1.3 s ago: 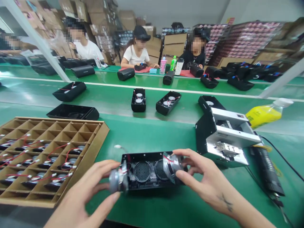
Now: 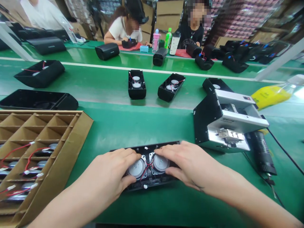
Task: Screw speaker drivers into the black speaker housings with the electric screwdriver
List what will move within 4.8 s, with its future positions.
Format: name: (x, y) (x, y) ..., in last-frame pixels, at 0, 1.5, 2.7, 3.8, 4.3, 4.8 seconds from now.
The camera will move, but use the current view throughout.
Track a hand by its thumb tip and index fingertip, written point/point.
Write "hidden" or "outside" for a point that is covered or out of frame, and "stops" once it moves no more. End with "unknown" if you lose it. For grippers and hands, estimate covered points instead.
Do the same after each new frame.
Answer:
round speaker driver with red wire: (136, 167) (137, 165) (139, 165) (151, 164) (156, 163) (156, 163)
round speaker driver with red wire: (160, 162) (162, 163) (180, 165) stops
black speaker housing: (148, 166) (147, 167) (155, 164) (147, 166) (153, 165) (160, 164)
black electric screwdriver with yellow cord: (261, 152) (261, 152) (261, 152) outside hidden outside
left hand: (129, 174)/(140, 161) (137, 167)/(140, 158) (131, 171)/(141, 159) (156, 164)/(160, 154) unknown
right hand: (166, 167)/(155, 155) (166, 167)/(157, 156) (264, 149)/(258, 145) unknown

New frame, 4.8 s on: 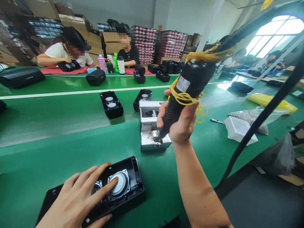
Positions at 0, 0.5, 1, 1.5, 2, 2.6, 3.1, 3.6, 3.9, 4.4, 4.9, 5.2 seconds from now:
black speaker housing: (95, 193) (99, 193) (101, 191) (100, 192) (100, 192) (99, 192) (98, 194) (99, 195) stops
black electric screwdriver with yellow cord: (184, 94) (185, 97) (134, 125) (125, 127) (123, 125) (116, 134) (200, 101) (187, 98) (186, 101) (188, 98) (181, 107) (198, 101)
left hand: (104, 202)/(118, 179) (108, 195)/(118, 175) (116, 189)/(119, 173) (118, 190)/(119, 173) (118, 191)/(119, 174) (116, 188)/(119, 173) (108, 186)/(113, 165) (100, 213)/(110, 185) (97, 209)/(111, 184) stops
right hand: (191, 98)/(167, 93) (196, 99)/(166, 95) (165, 105)/(122, 128) (141, 117)/(119, 131) (132, 128)/(114, 136) (120, 145)/(114, 151) (207, 102)/(172, 109) (201, 103)/(169, 98) (202, 105)/(168, 103) (202, 99)/(172, 97) (195, 108)/(165, 102) (219, 105)/(178, 94)

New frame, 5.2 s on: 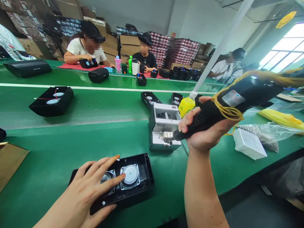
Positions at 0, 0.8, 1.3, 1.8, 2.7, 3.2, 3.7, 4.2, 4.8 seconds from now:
black speaker housing: (114, 182) (117, 180) (119, 181) (119, 181) (118, 179) (116, 181) (121, 179) (121, 179) (125, 179)
black electric screwdriver with yellow cord: (223, 108) (207, 122) (104, 137) (118, 130) (113, 134) (155, 117) (203, 103) (200, 107) (170, 116)
left hand: (109, 194)/(124, 175) (104, 200)/(123, 180) (112, 206)/(125, 181) (112, 207)/(125, 181) (109, 204)/(125, 181) (113, 200)/(125, 182) (111, 191)/(129, 179) (108, 185)/(119, 168) (108, 184)/(116, 169)
right hand: (240, 113)/(198, 100) (249, 119)/(200, 96) (108, 132)/(98, 119) (124, 129)/(108, 121) (113, 137)/(103, 133) (169, 123)/(134, 108) (221, 103)/(185, 103) (217, 108)/(181, 104) unknown

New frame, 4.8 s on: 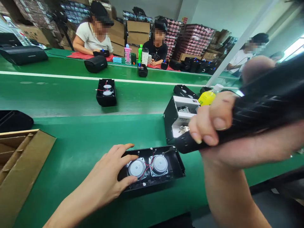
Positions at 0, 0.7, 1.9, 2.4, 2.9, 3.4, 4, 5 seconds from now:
black electric screwdriver with yellow cord: (261, 108) (162, 111) (146, 116) (152, 119) (264, 92) (255, 101) (248, 105) (130, 116)
left hand: (130, 173)/(136, 160) (136, 174)/(136, 160) (137, 173)/(136, 161) (138, 174)/(137, 161) (133, 173)/(136, 159) (133, 173)/(135, 159) (128, 167)/(120, 150) (137, 179)/(121, 148)

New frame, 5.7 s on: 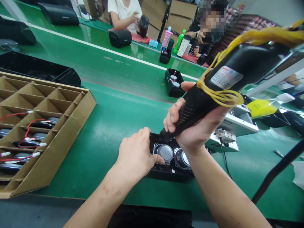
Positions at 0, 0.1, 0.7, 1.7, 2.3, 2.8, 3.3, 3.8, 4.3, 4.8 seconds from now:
black speaker housing: (170, 158) (170, 157) (170, 158) (177, 161) (167, 156) (168, 153) (167, 154) (170, 156) (172, 157) (173, 157)
black electric screwdriver with yellow cord: (214, 92) (217, 91) (212, 93) (183, 113) hidden outside outside outside outside outside
left hand: (159, 159)/(148, 142) (160, 159)/(148, 142) (160, 159)/(148, 143) (158, 160)/(150, 141) (148, 145)/(145, 124) (177, 175)/(179, 156) (161, 161)/(183, 154) (167, 166)/(185, 158) (170, 169)/(185, 158) (171, 170)/(187, 159)
right hand: (236, 91)/(182, 86) (244, 89)/(184, 86) (244, 90)/(180, 87) (197, 120)/(161, 107) unknown

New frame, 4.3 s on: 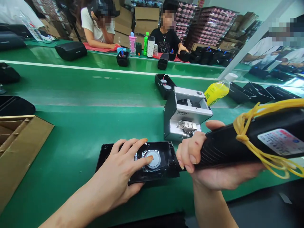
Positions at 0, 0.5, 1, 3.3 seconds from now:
black electric screwdriver with yellow cord: (247, 141) (232, 140) (227, 164) hidden
left hand: (138, 176)/(152, 161) (138, 177)/(152, 161) (143, 177)/(153, 162) (133, 180)/(148, 160)
right hand: (294, 158)/(213, 125) (264, 151)/(201, 125) (243, 177)/(190, 148) unknown

